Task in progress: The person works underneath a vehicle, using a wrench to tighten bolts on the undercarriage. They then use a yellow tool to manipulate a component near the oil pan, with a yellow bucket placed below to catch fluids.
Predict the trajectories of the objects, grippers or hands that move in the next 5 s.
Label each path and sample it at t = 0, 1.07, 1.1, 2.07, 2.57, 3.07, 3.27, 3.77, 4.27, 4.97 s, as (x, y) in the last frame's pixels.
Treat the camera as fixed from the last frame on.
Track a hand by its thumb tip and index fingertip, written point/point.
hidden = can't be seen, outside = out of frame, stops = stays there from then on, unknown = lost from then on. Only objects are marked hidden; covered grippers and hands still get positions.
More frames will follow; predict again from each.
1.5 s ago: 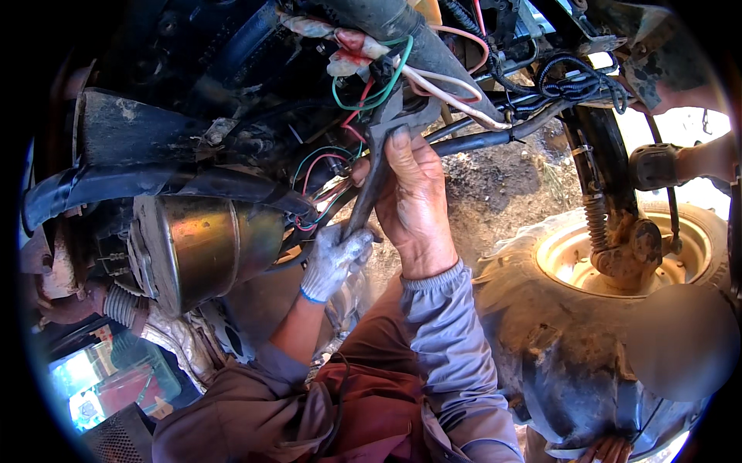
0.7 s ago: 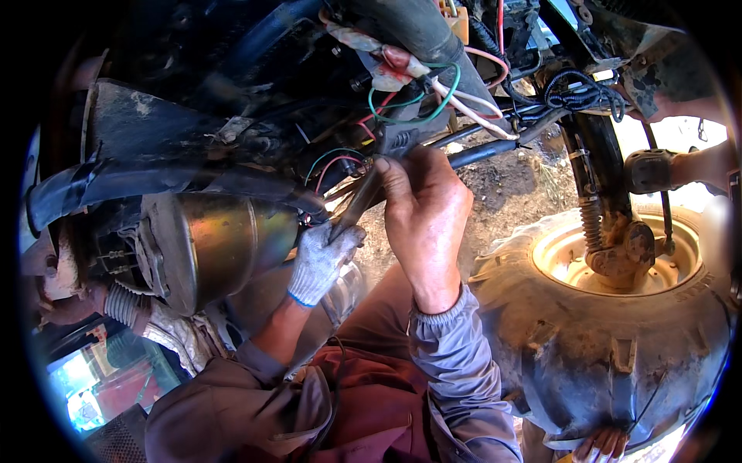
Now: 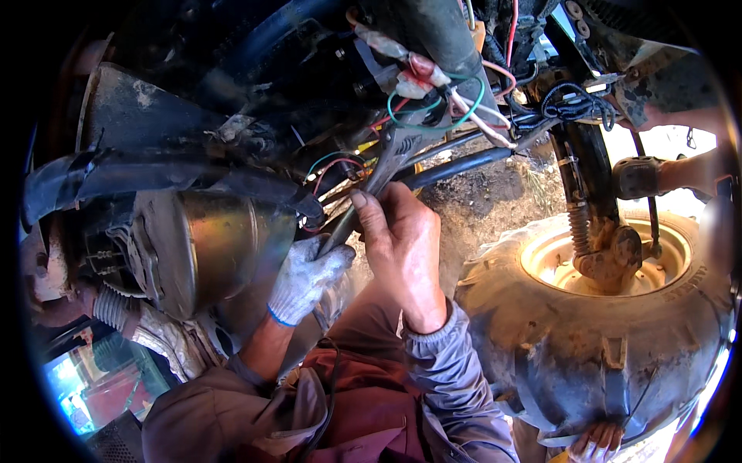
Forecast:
large steel adjustable wrench: (366, 194) (377, 185) (379, 186) (345, 207) (343, 203) (331, 178) (302, 195) (309, 188) (315, 183) (291, 177)
left hand: (344, 249)/(347, 254) (290, 276)/(308, 280) (296, 274)/(313, 277) (200, 332)/(247, 346) (181, 360)/(228, 360) (132, 380)/(173, 360) (101, 369)/(150, 372) (109, 362)/(167, 368) (119, 383)/(169, 374) (92, 376)/(143, 374)
right hand: (361, 196)/(376, 211) (338, 223)/(345, 216) (340, 223)/(346, 217) (320, 215)/(316, 230) (310, 218)/(302, 234) (289, 186)/(274, 209) (296, 162)/(280, 190) (331, 149)/(302, 168) (356, 141)/(319, 159) (375, 139)/(335, 142)

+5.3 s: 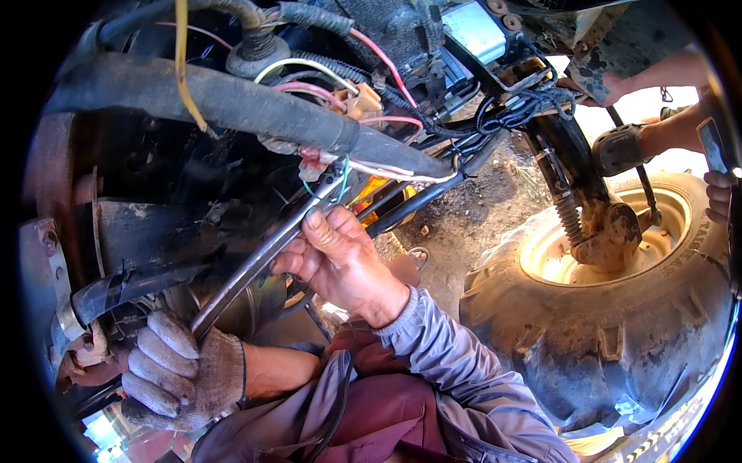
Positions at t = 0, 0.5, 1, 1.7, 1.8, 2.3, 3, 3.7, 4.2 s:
large steel adjustable wrench: (262, 256) (256, 265) (258, 245) (286, 260) (279, 261) (286, 258) (285, 265) (289, 282) (292, 271)
left hand: (132, 404)/(174, 408) (136, 428)/(176, 424) (123, 375)/(155, 381) (164, 448)/(210, 429) (165, 462)/(212, 441) (173, 445)/(219, 428) (179, 460)/(215, 436) outside/(230, 450) unknown
right hand: (316, 211)/(291, 219) (312, 216)/(291, 226) (313, 199)/(289, 215) (352, 194)/(315, 196) (355, 195)/(319, 189) (351, 188)/(321, 176) (360, 183)/(321, 187) (365, 204)/(334, 186) (344, 222)/(310, 211)

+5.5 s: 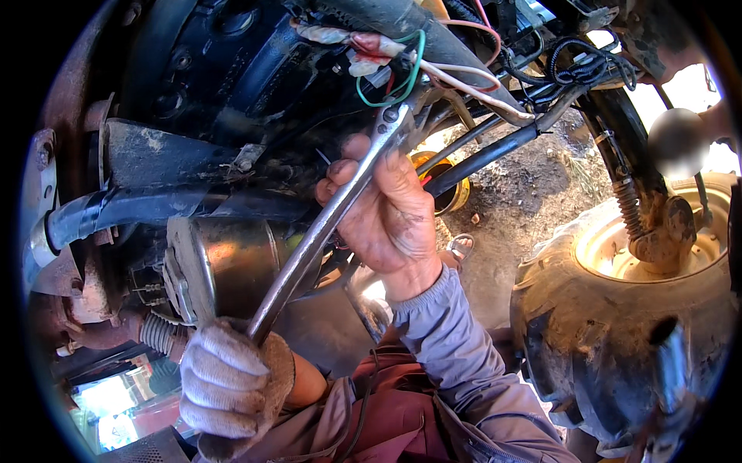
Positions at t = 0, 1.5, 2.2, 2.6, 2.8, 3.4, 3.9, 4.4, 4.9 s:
large steel adjustable wrench: (321, 229) (317, 208) (316, 202) (300, 185) (302, 188) (305, 193) (314, 178) (313, 175) (291, 167)
left hand: (208, 452)/(246, 429) (175, 433)/(227, 414) (188, 451)/(212, 413) (118, 396)/(167, 390) (120, 394)/(159, 387) (125, 394)/(171, 393) (160, 427)/(180, 398) (128, 383)/(165, 367) (102, 364)/(152, 353)
right hand: (402, 159)/(368, 146) (421, 127)/(403, 102) (432, 120)/(406, 106) (437, 114)/(401, 102) (433, 112)/(399, 92) (442, 115)/(405, 102) (430, 120)/(390, 110) (421, 120)/(380, 119) (418, 114)/(352, 95)

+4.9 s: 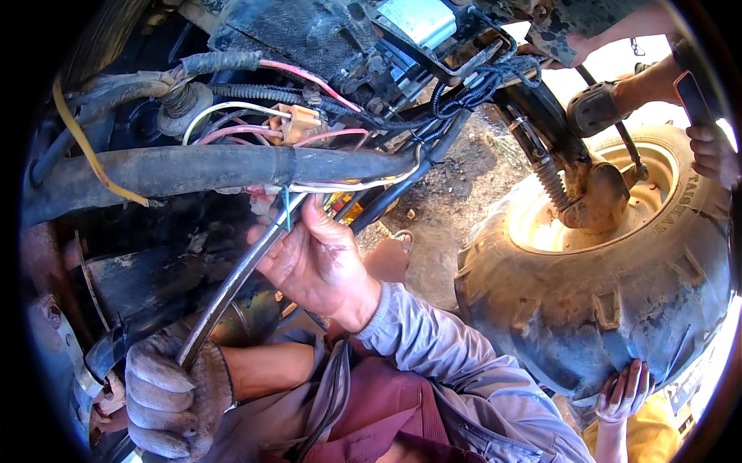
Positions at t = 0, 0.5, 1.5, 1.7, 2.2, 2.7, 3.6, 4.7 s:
large steel adjustable wrench: (242, 272) (239, 275) (232, 272) (236, 262) (223, 278) (222, 306) (368, 354) (418, 329)
left hand: (164, 438)/(194, 416) (155, 449)/(186, 423) outside/(172, 456) (132, 452)/(152, 439) outside/(156, 451) outside/(170, 462) (332, 459)/(339, 432) (270, 300)/(266, 292)
right hand: (323, 192)/(269, 185) (319, 196)/(266, 186) (308, 204)/(255, 199) (332, 192)/(280, 184) (317, 196)/(270, 189) (326, 174)/(293, 181) (411, 249)/(395, 252) (404, 321)/(407, 319)

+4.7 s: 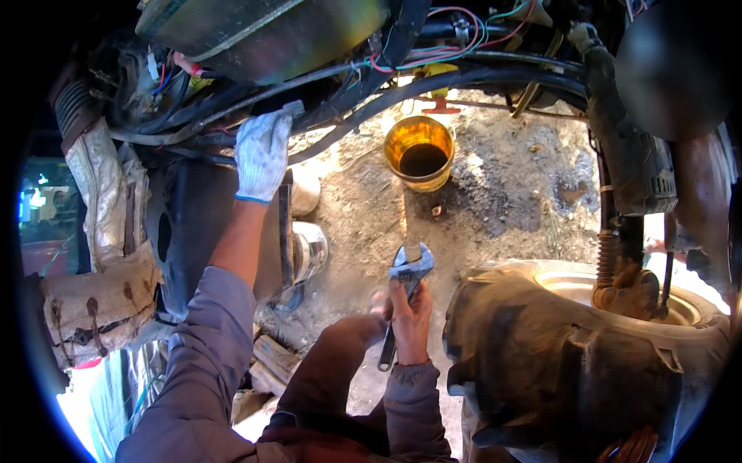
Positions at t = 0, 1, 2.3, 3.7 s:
large steel adjustable wrench: (400, 303) (399, 260) (415, 233) (431, 228)
left hand: (284, 120)/(284, 115) (283, 120)/(283, 118) (318, 105)/(293, 99) (318, 107)/(295, 104)
right hand: (394, 281)/(396, 284) (395, 240)/(396, 242) (422, 207)/(421, 210) (441, 201)/(436, 208)

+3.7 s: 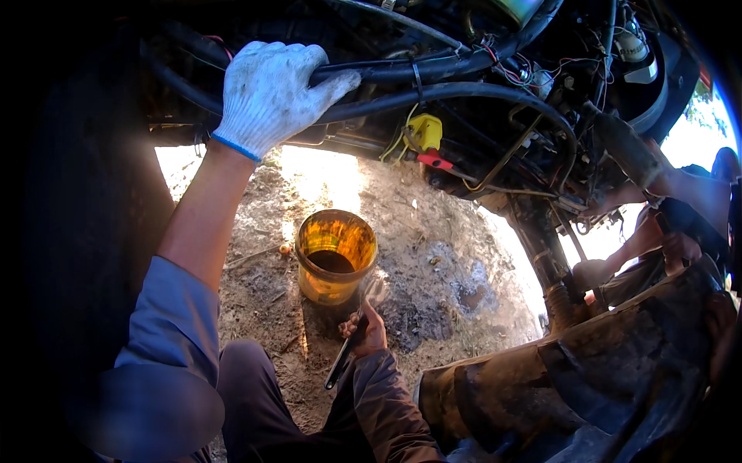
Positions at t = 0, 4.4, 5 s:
large steel adjustable wrench: (354, 336) hidden (300, 367)
thin metal rod tool: hidden (386, 367) (354, 304)
left hand: (350, 81)/(316, 68) (326, 175)/(332, 163) (349, 119)/(341, 105)
right hand: (366, 301)/(358, 311) (401, 382)/(397, 371) (358, 310)/(357, 297)

